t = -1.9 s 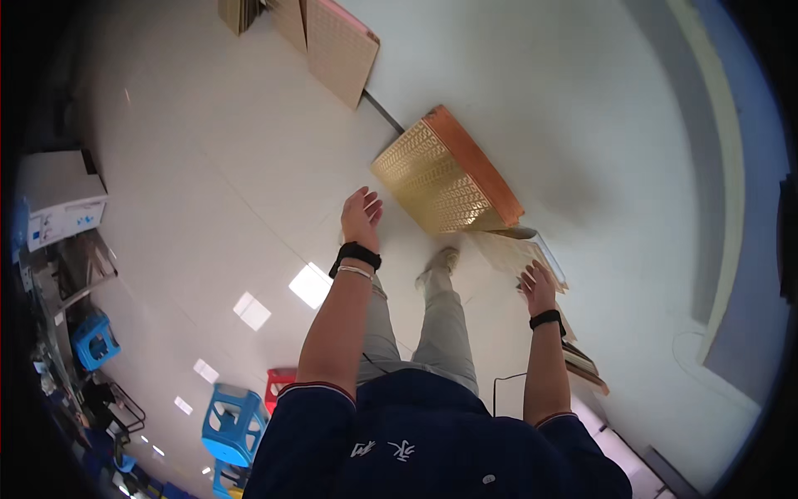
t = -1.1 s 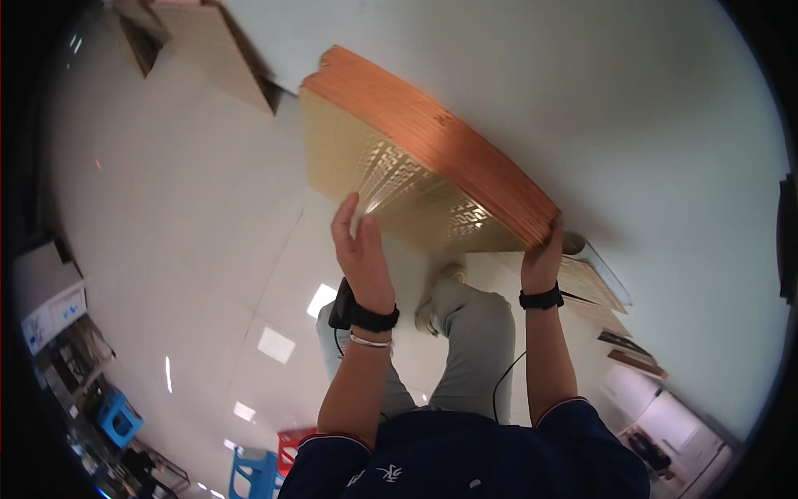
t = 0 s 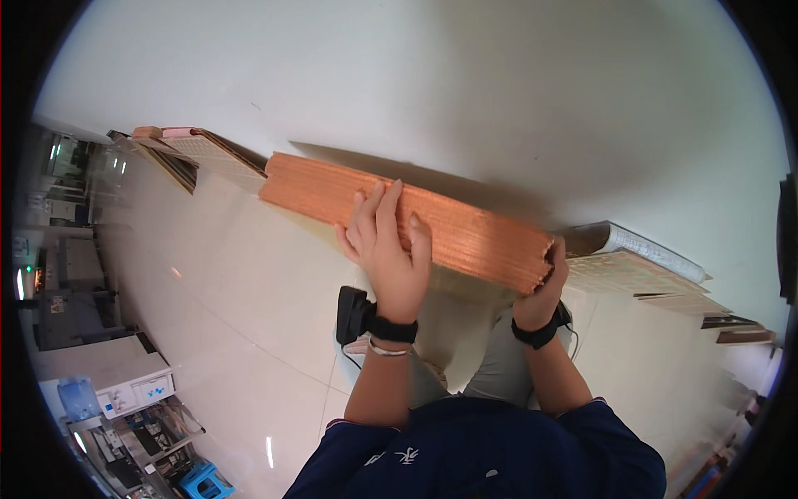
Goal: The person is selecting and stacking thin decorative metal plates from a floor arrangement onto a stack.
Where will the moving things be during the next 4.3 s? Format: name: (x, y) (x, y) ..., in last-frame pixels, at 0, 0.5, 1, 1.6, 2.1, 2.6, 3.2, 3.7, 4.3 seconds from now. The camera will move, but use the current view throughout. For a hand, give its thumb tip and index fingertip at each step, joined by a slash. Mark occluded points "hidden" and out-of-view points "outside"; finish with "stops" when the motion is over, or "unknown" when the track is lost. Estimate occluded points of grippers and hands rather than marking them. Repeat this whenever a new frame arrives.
thick stack of gold patterned copper-edged plates: (414, 218) (390, 271) (390, 278) (389, 276) (381, 235) (374, 226) stops
thinner stack of gold patterned copper-edged plates: (401, 243) (380, 297) (380, 305) (380, 307) (381, 302) stops
left hand: (412, 221)/(400, 192) (390, 282)/(380, 257) (401, 279)/(378, 265) (403, 282)/(383, 257) (403, 281)/(384, 254) stops
right hand: (558, 255)/(535, 244) (525, 270)/(508, 279) (477, 298)/(462, 272) (474, 284)/(457, 264) (471, 292)/(449, 266) (469, 308)/(449, 269) (471, 306)/(450, 270) (471, 296)/(453, 274) (471, 309)/(453, 277)

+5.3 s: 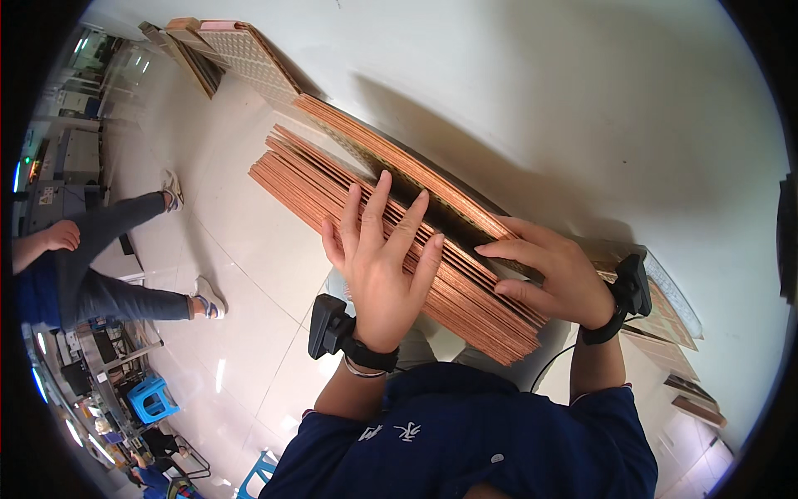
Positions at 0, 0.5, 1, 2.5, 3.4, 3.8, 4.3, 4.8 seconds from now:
left hand: (434, 237)/(424, 200) (431, 241)/(421, 198) (433, 238)/(420, 196) (439, 242)/(408, 199) (439, 246)/(408, 199) (441, 244)/(401, 204) (435, 241)/(407, 200) (441, 245)/(408, 201)
right hand: (501, 290)/(492, 250) (503, 279)/(492, 242) (501, 287)/(491, 250) (501, 288)/(485, 259) (496, 299)/(480, 269) (492, 304)/(478, 271) (497, 301)/(480, 270) (493, 307)/(481, 270)

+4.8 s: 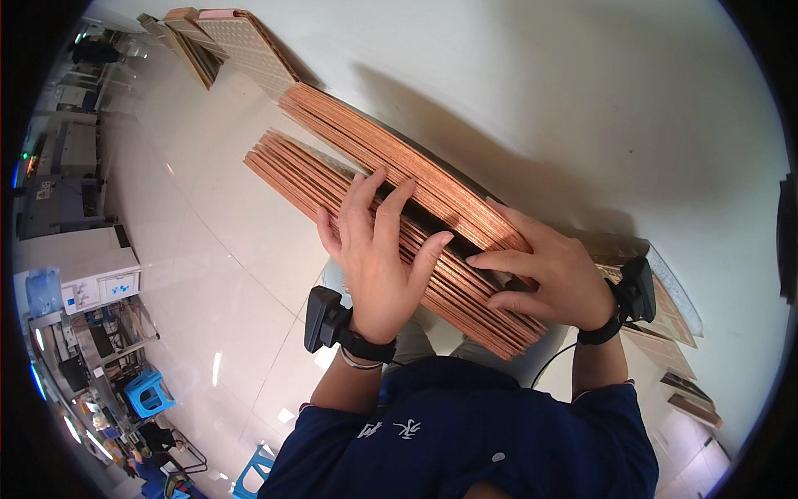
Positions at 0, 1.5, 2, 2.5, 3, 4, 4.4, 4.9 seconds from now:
left hand: (442, 233)/(408, 188) (435, 232)/(421, 185) (440, 235)/(412, 194) (442, 240)/(417, 193) (442, 243)/(409, 197) (442, 253)/(410, 237) (445, 255)/(415, 238) (444, 252)/(403, 200)

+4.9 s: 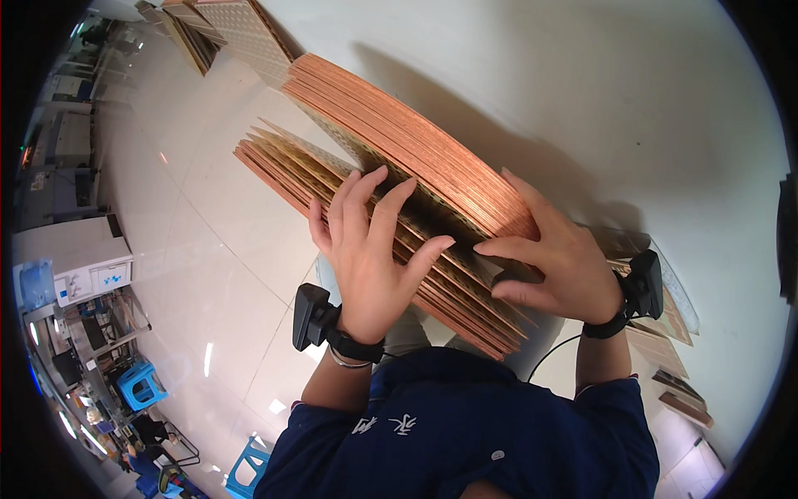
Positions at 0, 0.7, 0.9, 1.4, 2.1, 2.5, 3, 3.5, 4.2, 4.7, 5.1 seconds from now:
thick stack of gold patterned copper-edged plates: (419, 143) (415, 149) (411, 152) (407, 161) (404, 161) stops
thinner stack of gold patterned copper-edged plates: (387, 243) (386, 244) (385, 243) (382, 247) (383, 242) (380, 238) (380, 237) (381, 234) (382, 220) (374, 226) (373, 220)
left hand: (445, 240)/(405, 184) (444, 233)/(408, 178) (444, 226)/(414, 175) (438, 231)/(410, 183) (436, 223)/(412, 177) (436, 218)/(416, 174) (431, 217)/(413, 174) unknown
right hand: (502, 286)/(495, 249) (510, 275)/(489, 255) (491, 301)/(485, 264) (494, 300)/(474, 269) (489, 313)/(478, 276) (488, 314)/(470, 277) (489, 313)/(473, 275) (486, 322)/(471, 277) (485, 324)/(463, 264) (513, 280)/(468, 255) (506, 283)/(470, 247)

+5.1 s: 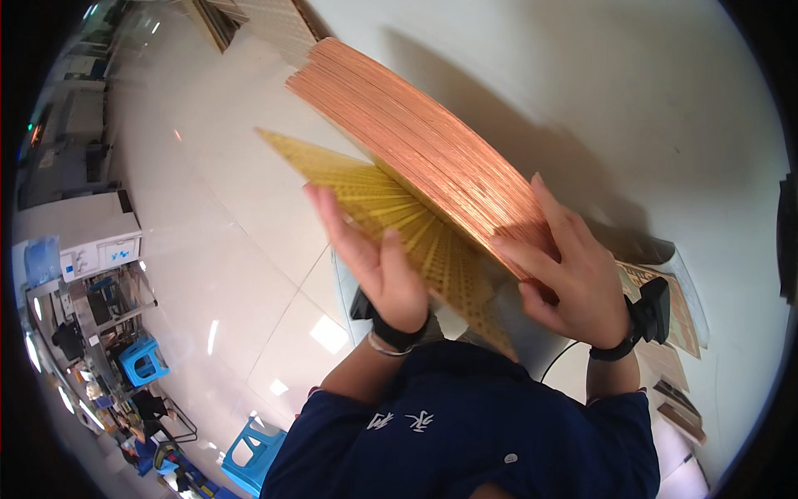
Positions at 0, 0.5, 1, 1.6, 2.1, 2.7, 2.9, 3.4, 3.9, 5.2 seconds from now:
thick stack of gold patterned copper-edged plates: (430, 147) (445, 148) (493, 145) stops
thinner stack of gold patterned copper-edged plates: (405, 206) (414, 195) (447, 189) (416, 222) (391, 236) (384, 277) (398, 308) (417, 396) (413, 453) (401, 424)
left hand: (394, 232)/(330, 191) (309, 85)/(305, 83) (327, 67)/(324, 70) (283, 118)/(293, 105) (282, 160)/(277, 154) (270, 249)/(275, 245) (290, 280)/(294, 274) (375, 373)/(373, 356) (442, 460)/(443, 444) (477, 382)/(458, 362)
right hand: (535, 280)/(505, 241) (515, 297)/(507, 243) (574, 280)/(583, 239) (561, 322)/(535, 308) (509, 327)/(483, 327) (457, 356)/(441, 365) (452, 387)/(440, 393) (407, 445)/(389, 437) (363, 461)/(348, 450) (357, 461)/(336, 445)

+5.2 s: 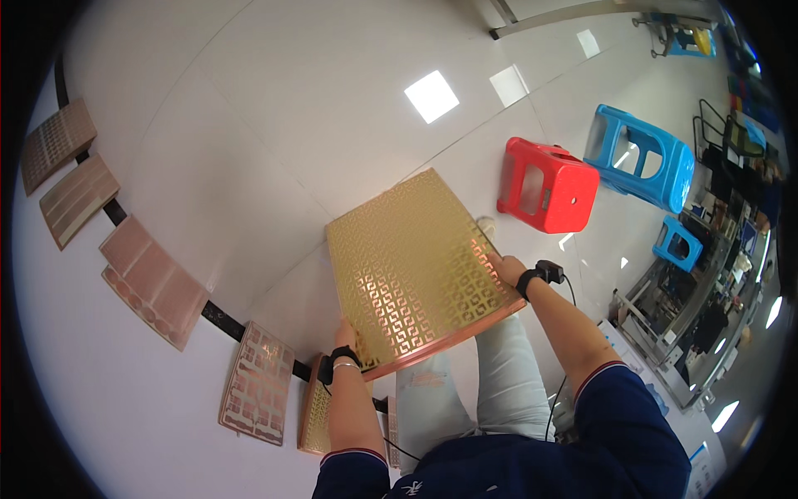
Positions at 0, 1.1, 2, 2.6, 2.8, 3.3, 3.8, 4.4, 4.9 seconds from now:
thinner stack of gold patterned copper-edged plates: (418, 271) (626, 367) (737, 284) (707, 191) (693, 182) (675, 178) (663, 176) (684, 198) (702, 226)
left hand: (339, 317)/(353, 325) (411, 390)/(415, 380) (645, 258)/(634, 261) (637, 247)/(632, 246) (634, 246)/(634, 242) (640, 236)/(631, 237) (626, 242)/(618, 237) (599, 327)/(595, 316) (529, 387)/(526, 381)
right hand: (490, 253)/(501, 268) (589, 353)/(575, 357) (697, 293)/(684, 299) (685, 220)/(679, 223) (682, 215)/(676, 219) (678, 212)/(672, 211) (672, 236)/(673, 226) (664, 224)/(660, 221) (617, 253)/(614, 252)

